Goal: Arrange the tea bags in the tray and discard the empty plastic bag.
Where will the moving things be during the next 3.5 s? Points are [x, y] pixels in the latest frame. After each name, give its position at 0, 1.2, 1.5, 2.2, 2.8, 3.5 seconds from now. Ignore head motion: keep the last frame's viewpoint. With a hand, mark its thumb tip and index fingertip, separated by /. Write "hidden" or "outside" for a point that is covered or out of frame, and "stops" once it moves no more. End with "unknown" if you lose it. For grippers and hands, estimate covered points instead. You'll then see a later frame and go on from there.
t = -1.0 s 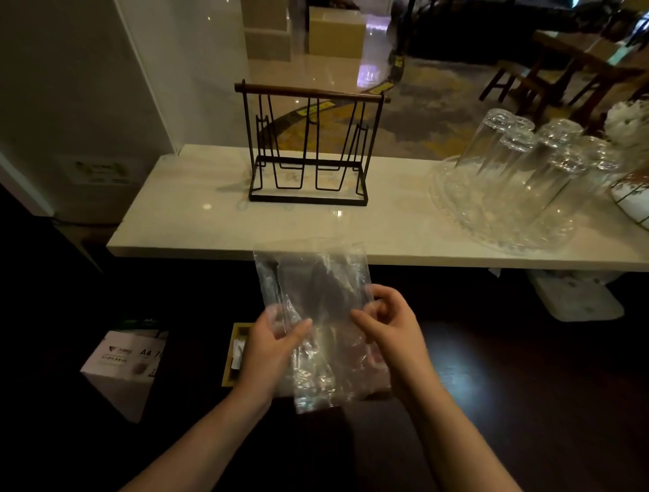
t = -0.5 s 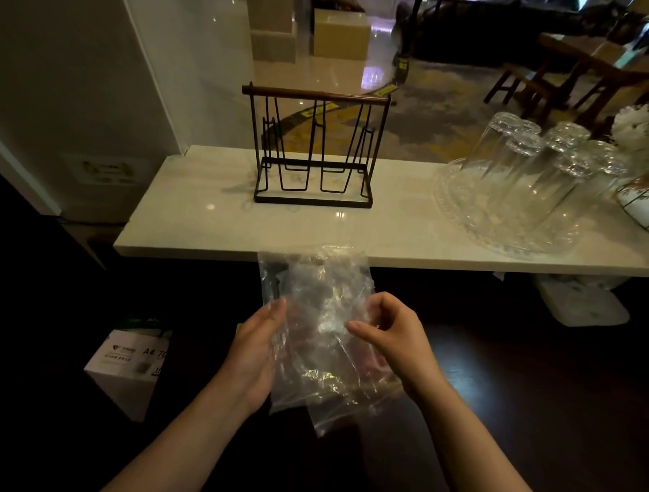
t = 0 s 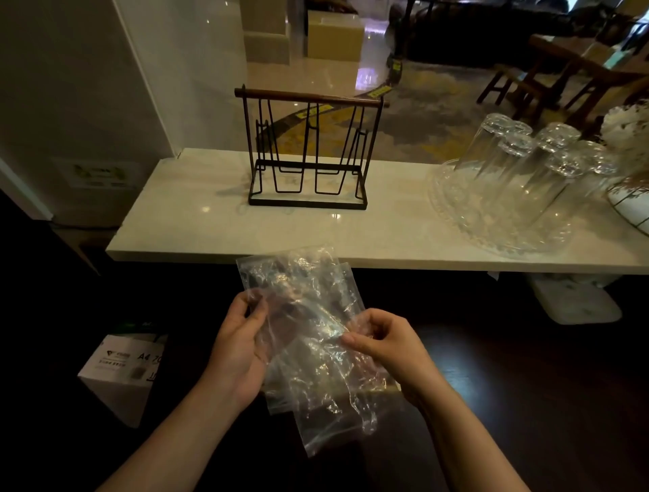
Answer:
clear plastic bag: [316, 345] [312, 356] [319, 345] [393, 371] outside outside
left hand: [268, 301]/[272, 296] [269, 305]/[296, 313] [304, 361]/[306, 342] [357, 398]/[360, 381] [455, 484]/[467, 479] outside/[478, 480]
right hand: [339, 338]/[349, 339] [354, 341]/[346, 349] [348, 323]/[339, 318] [373, 390]/[369, 383] outside outside

